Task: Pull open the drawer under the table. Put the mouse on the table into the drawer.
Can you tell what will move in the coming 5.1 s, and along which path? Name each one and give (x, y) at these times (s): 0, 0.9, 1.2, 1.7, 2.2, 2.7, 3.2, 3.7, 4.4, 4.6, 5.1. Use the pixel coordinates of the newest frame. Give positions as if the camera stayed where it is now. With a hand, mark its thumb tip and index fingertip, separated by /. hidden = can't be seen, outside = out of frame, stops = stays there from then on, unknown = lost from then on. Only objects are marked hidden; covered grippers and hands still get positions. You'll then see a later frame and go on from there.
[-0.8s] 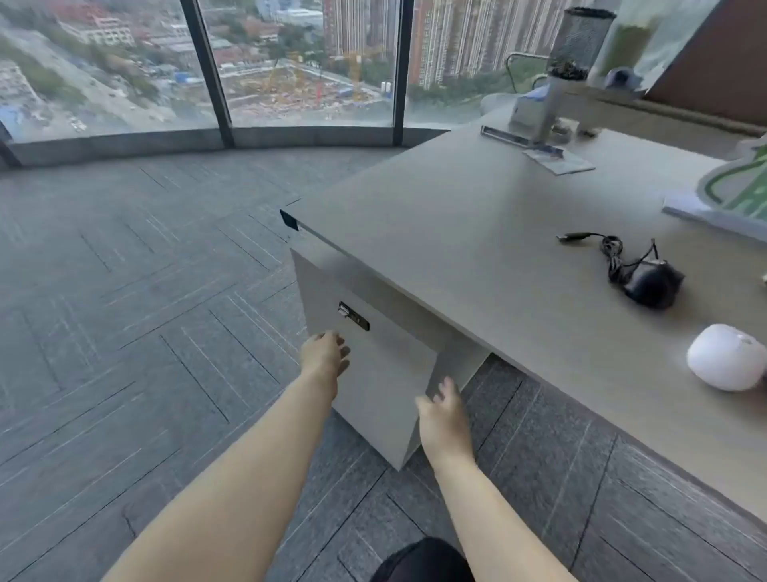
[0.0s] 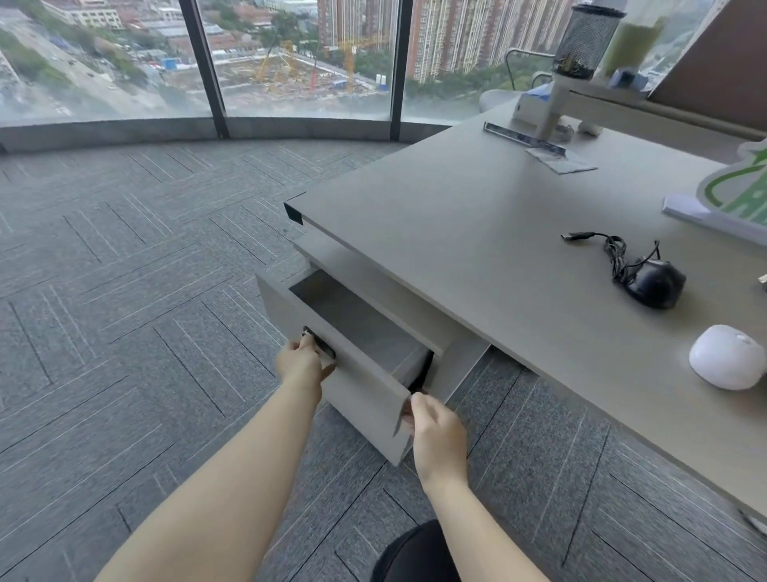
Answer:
beige drawer: (352, 338) (275, 410) (286, 387) stops
rounded white wireless mouse: (727, 358) (727, 358) (727, 358) (763, 359) outside (287, 362) (264, 391) (246, 427) stops
black mouse with bundled cable: hidden outside outside outside outside (424, 316) (328, 368) (349, 386) stops
black mouse with tangled cable: (654, 283) (654, 283) (654, 283) (654, 283) (654, 283) (654, 283) (654, 283) (654, 283) (664, 279) (656, 278) (483, 227)
flat white wireless mouse: hidden hidden outside outside outside outside outside outside outside outside (567, 275)
left hand: (309, 340)/(317, 344) (112, 468)/(112, 462) (397, 349)/(413, 332) (757, 384)/(743, 325) (766, 232)/(737, 164) (304, 364)/(277, 332) (283, 394)/(255, 382) (350, 269)/(355, 255) (708, 306)/(682, 272) (681, 302)/(664, 268) (508, 253)/(469, 201)
right hand: (415, 396)/(402, 422) (272, 565)/outside (550, 415)/(524, 394) outside outside (412, 325)/(422, 271) (322, 379)/(333, 339) (402, 315)/(395, 309) outside outside (582, 296)/(588, 250)

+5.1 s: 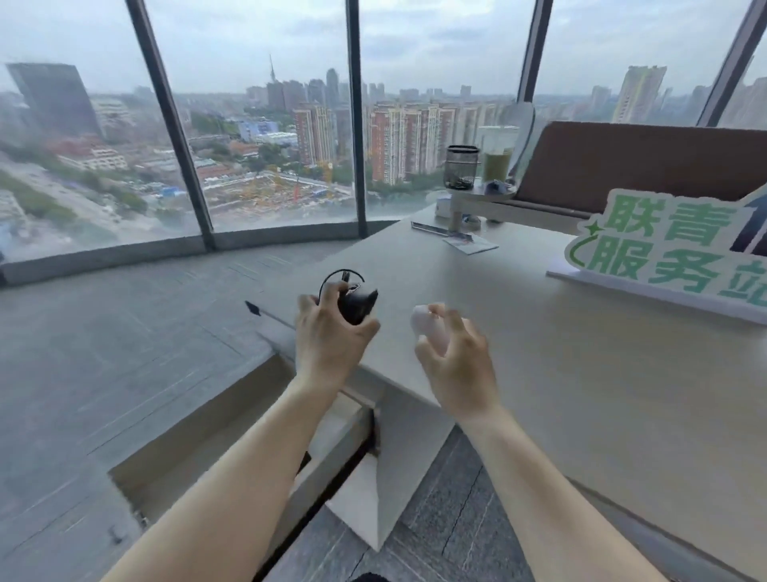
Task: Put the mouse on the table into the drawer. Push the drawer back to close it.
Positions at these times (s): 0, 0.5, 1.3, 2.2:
black mouse with tangled cable: (355, 302) (171, 477) (155, 516) (155, 516)
flat white wireless mouse: (429, 328) (243, 467) (230, 486) (230, 486)
left hand: (372, 317)/(347, 287) (199, 481)/(176, 468) (109, 449)/(111, 433) (189, 482)/(211, 467)
right hand: (422, 339)/(425, 309) (236, 478)/(246, 454) (188, 520)/(198, 522) (244, 538)/(308, 467)

